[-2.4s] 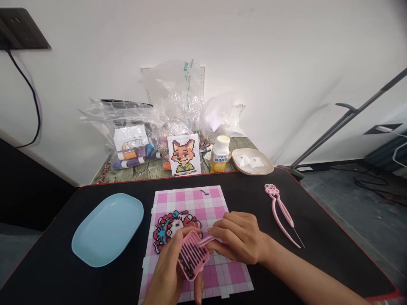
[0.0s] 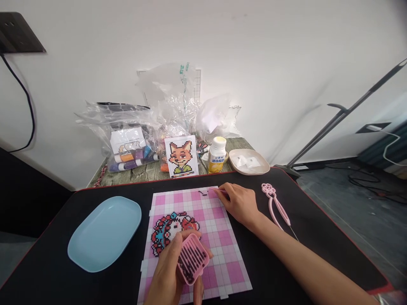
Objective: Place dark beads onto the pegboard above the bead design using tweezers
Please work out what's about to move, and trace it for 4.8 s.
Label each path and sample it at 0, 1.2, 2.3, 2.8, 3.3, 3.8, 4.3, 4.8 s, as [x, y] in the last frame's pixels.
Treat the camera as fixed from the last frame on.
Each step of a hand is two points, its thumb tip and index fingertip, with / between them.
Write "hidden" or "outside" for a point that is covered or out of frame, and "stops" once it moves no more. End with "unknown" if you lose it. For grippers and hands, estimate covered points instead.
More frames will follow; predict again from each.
small pink tweezers: [219, 191] [217, 192] [217, 210] [210, 237] [208, 237] [209, 237] [208, 237] [215, 215]
right hand: [216, 189]/[221, 192] [215, 191]/[221, 193] [213, 212]/[216, 209] [205, 239]/[211, 234] [204, 239]/[211, 234] [204, 239]/[211, 234] [204, 239]/[211, 234] [213, 216]/[218, 216]

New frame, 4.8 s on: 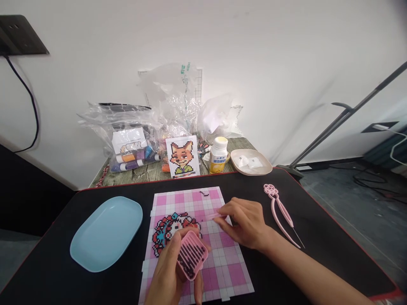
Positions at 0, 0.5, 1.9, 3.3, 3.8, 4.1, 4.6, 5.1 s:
small pink tweezers: [216, 216] [221, 190] [220, 192] [244, 211] [231, 222] [225, 227] [217, 233] [210, 242]
left hand: [180, 230]/[197, 226] [181, 231]/[200, 230] [179, 232]/[196, 229] [182, 232]/[200, 233] [184, 234]/[201, 235] [184, 232]/[201, 234] [179, 230]/[197, 227] [179, 231]/[196, 226]
right hand: [215, 217]/[220, 217] [220, 190]/[226, 192] [218, 192]/[223, 194] [248, 220]/[236, 221] unknown

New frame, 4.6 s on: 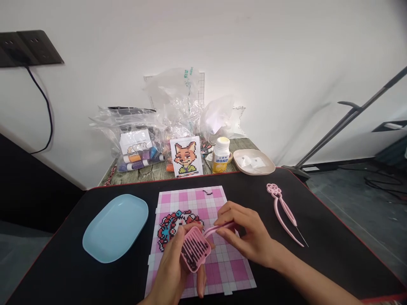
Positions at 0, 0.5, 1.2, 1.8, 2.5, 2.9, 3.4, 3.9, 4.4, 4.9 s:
pink grooved bead tray: [195, 249] [194, 249] [194, 248] [203, 263] stops
small pink tweezers: [218, 228] [212, 236] [216, 228] [225, 191] stops
left hand: [182, 226]/[200, 223] [182, 226]/[198, 223] [183, 225]/[198, 224] [191, 233]/[208, 241] [191, 233]/[207, 241] [191, 234]/[208, 237] [191, 236]/[208, 235] [193, 236]/[208, 238] stops
right hand: [216, 229]/[215, 228] [211, 238]/[213, 232] [217, 228]/[218, 225] [224, 189]/[227, 192] [221, 191]/[224, 192] stops

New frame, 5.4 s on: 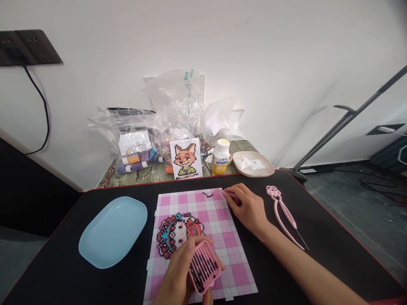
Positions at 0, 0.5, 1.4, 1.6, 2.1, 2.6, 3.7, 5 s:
pink grooved bead tray: [204, 267] [200, 261] [194, 250] [194, 250] [195, 250] [193, 248] [201, 261] [207, 271]
small pink tweezers: [225, 192] [221, 224] [213, 237] [213, 238] [213, 236] [211, 237] [224, 193] [223, 191]
left hand: [191, 236]/[209, 242] [186, 234]/[204, 235] [180, 229]/[200, 222] [183, 230]/[200, 222] [183, 229]/[201, 221] [180, 226]/[198, 221] [187, 234]/[207, 234] [198, 242]/[215, 248]
right hand: [224, 193]/[225, 193] [219, 226]/[219, 221] [217, 238]/[212, 234] [217, 240]/[212, 235] [213, 238]/[213, 235] [214, 238]/[214, 236] [225, 195]/[227, 196] [223, 192]/[225, 193]

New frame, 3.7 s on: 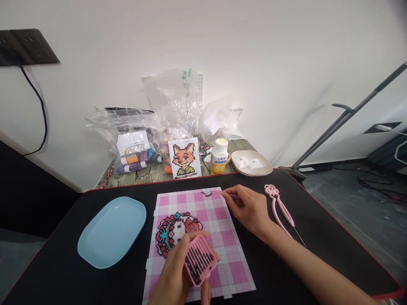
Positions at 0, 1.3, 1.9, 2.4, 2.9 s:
pink grooved bead tray: [199, 260] [206, 270] [208, 274] hidden hidden
left hand: [186, 234]/[205, 233] [196, 242]/[214, 247] [210, 273]/[212, 247] unknown

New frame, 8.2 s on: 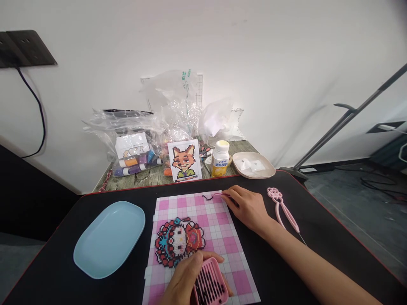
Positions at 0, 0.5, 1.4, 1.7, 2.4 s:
pink grooved bead tray: [210, 284] [210, 284] [210, 284] [209, 283] [205, 272]
small pink tweezers: [223, 195] [225, 193] [219, 200] [222, 196] [233, 186]
right hand: [224, 195]/[223, 194] [228, 196]/[220, 190] [227, 202]/[213, 186] [227, 200]/[216, 185] [225, 192]/[219, 185]

